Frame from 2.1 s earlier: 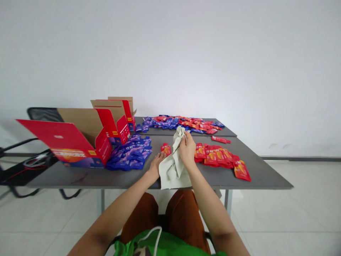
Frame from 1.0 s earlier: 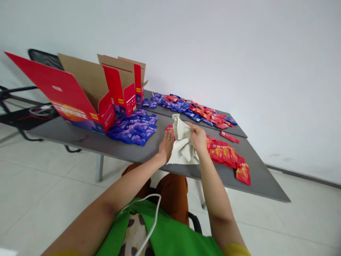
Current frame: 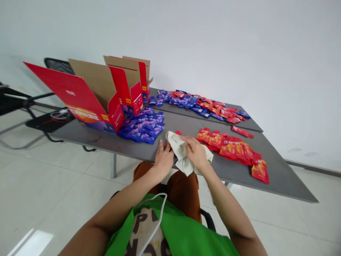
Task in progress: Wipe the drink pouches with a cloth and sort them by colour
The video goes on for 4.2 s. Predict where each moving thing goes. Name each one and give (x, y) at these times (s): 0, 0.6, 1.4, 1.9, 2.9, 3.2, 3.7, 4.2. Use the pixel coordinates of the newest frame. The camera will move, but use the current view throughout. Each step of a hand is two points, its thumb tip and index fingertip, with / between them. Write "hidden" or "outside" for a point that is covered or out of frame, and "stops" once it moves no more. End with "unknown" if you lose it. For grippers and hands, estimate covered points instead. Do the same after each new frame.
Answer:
off-white cloth: (185, 154) (186, 145) (187, 144) (197, 163) (191, 163) (185, 164) (190, 162) (202, 165)
red drink pouch: (176, 135) (172, 146) (171, 144) (176, 139) (171, 139) (175, 139) (170, 146) (172, 146)
left hand: (171, 154)/(176, 146) (166, 155)/(174, 151) (164, 156)/(174, 151) (163, 158)/(172, 153) (165, 141)/(166, 136) (168, 146)/(170, 143) (166, 144)/(170, 142) (165, 144)/(168, 142)
right hand: (187, 144)/(180, 137) (176, 138)/(169, 134) (175, 135)/(174, 136) (179, 156)/(177, 150) (190, 140)/(187, 137) (166, 147)/(166, 143) (177, 140)/(176, 134) (190, 144)/(184, 138)

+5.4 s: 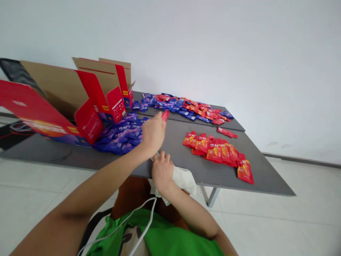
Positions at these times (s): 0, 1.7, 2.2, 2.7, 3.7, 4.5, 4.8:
off-white cloth: (176, 182) (184, 176) (162, 155) (184, 171) (164, 170) (171, 180) (174, 172)
blue-purple drink pouch: hidden hidden hidden (175, 107) (162, 146) (161, 151) (156, 156)
left hand: (161, 120)/(161, 115) (167, 108)/(166, 106) unknown
right hand: (157, 160)/(154, 154) (168, 159)/(165, 148) (168, 160)/(165, 149) (171, 158)/(167, 147) (148, 168)/(145, 157) (152, 163)/(150, 156) (156, 158)/(150, 153)

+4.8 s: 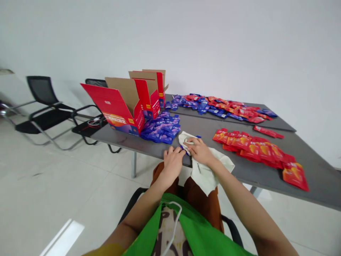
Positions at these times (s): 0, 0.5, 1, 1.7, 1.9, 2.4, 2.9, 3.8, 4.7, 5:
off-white cloth: (206, 163) (209, 156) (214, 165) (220, 168) (208, 166) (204, 165) (200, 164) (206, 167) (215, 171) (222, 170)
blue-purple drink pouch: (190, 146) (187, 148) (193, 142) (189, 140) (188, 138) (187, 151) (197, 143) (192, 142) (189, 143) (188, 145)
left hand: (182, 155)/(186, 154) (176, 158)/(186, 153) (176, 159)/(187, 155) (194, 149)/(186, 140) (186, 142)/(185, 138) (186, 147)/(189, 146) (185, 145)/(188, 143) (183, 151)/(186, 146) (182, 148)/(186, 145) (188, 150)/(187, 147)
right hand: (189, 149)/(183, 144) (196, 145)/(187, 140) (201, 154)/(188, 155) (216, 159)/(204, 153) (210, 154)/(196, 146) (195, 147)/(188, 142) (189, 151)/(179, 146) (192, 156)/(182, 148) (202, 161)/(190, 159) (215, 157)/(204, 152)

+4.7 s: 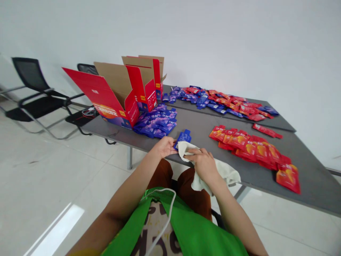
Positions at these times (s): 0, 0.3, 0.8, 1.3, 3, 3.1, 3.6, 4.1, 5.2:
off-white cloth: (208, 169) (215, 169) (217, 171) (215, 172) (216, 164) (214, 167) (192, 168) (205, 166) (202, 162)
blue-purple drink pouch: (183, 139) (182, 142) (151, 111) (158, 117) hidden hidden hidden hidden hidden
blue-purple drink pouch: hidden hidden hidden hidden (184, 91) (189, 93) (199, 145) (186, 146) (182, 142)
left hand: (175, 145)/(180, 142) (181, 147)/(181, 143) (151, 111)/(146, 104) (160, 117)/(158, 122) (191, 88)/(189, 88) (189, 92)/(191, 90) (191, 144)/(191, 146) (182, 146)/(187, 145) (179, 144)/(183, 141)
right hand: (195, 159)/(183, 157) (209, 156)/(198, 150) (205, 156)/(197, 148) (204, 155)/(198, 147) (203, 156)/(194, 147) (204, 155)/(196, 145) (185, 148)/(188, 134) (195, 138)/(194, 135) (190, 142)/(185, 137)

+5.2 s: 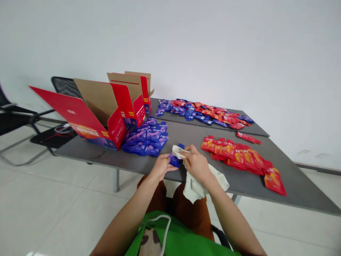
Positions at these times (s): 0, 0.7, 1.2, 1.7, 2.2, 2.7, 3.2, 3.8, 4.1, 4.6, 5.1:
off-white cloth: (198, 177) (204, 169) (188, 171) (201, 160) (192, 173) (193, 163) (194, 175) (201, 165) (201, 165) (195, 175) (199, 176)
blue-purple drink pouch: (176, 157) (177, 153) (185, 148) (180, 160) (185, 150) (178, 161) (184, 149) (180, 158) (181, 157) (175, 158) (178, 160)
left hand: (173, 159)/(177, 156) (172, 157)/(172, 153) (179, 177)/(179, 167) (175, 179)/(178, 166) (174, 176)/(177, 169) (170, 172)/(177, 167) (173, 171)/(175, 171) (171, 166)/(176, 167) (181, 165)/(173, 154) (170, 154)/(173, 151) (168, 155)/(173, 153)
right hand: (184, 157)/(178, 152) (197, 146)/(188, 141) (171, 165)/(167, 150) (184, 151)/(179, 148) (177, 171)/(169, 164) (177, 153)/(174, 149) (179, 164)/(173, 158) (188, 149)/(183, 145) (205, 147)/(200, 141) (195, 158)/(187, 150) (190, 155)/(187, 151)

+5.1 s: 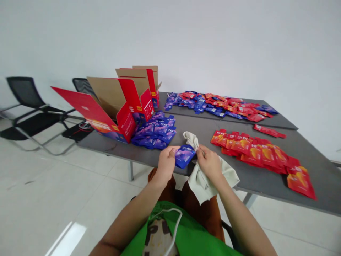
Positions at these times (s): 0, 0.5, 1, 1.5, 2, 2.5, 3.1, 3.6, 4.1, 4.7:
off-white cloth: (207, 173) (210, 172) (208, 172) (211, 171) (211, 160) (211, 166) (212, 173) (215, 166) (209, 171) (203, 163)
blue-purple drink pouch: (184, 156) (150, 123) (155, 121) hidden hidden hidden hidden hidden hidden hidden
blue-purple drink pouch: hidden hidden hidden hidden hidden (199, 107) (198, 103) (188, 151) (188, 158) (184, 158)
left hand: (174, 150)/(179, 148) (144, 122)/(145, 118) (151, 122)/(147, 120) (171, 112)/(168, 113) (194, 101)/(191, 103) (202, 114)/(202, 110) (193, 98)/(191, 99) (195, 141)/(194, 140) (181, 168)/(185, 157) (183, 170)/(184, 162)
right hand: (197, 151)/(194, 147) (203, 152)/(202, 148) (205, 152)/(203, 149) (200, 153)/(198, 148) (200, 157)/(195, 152) unknown

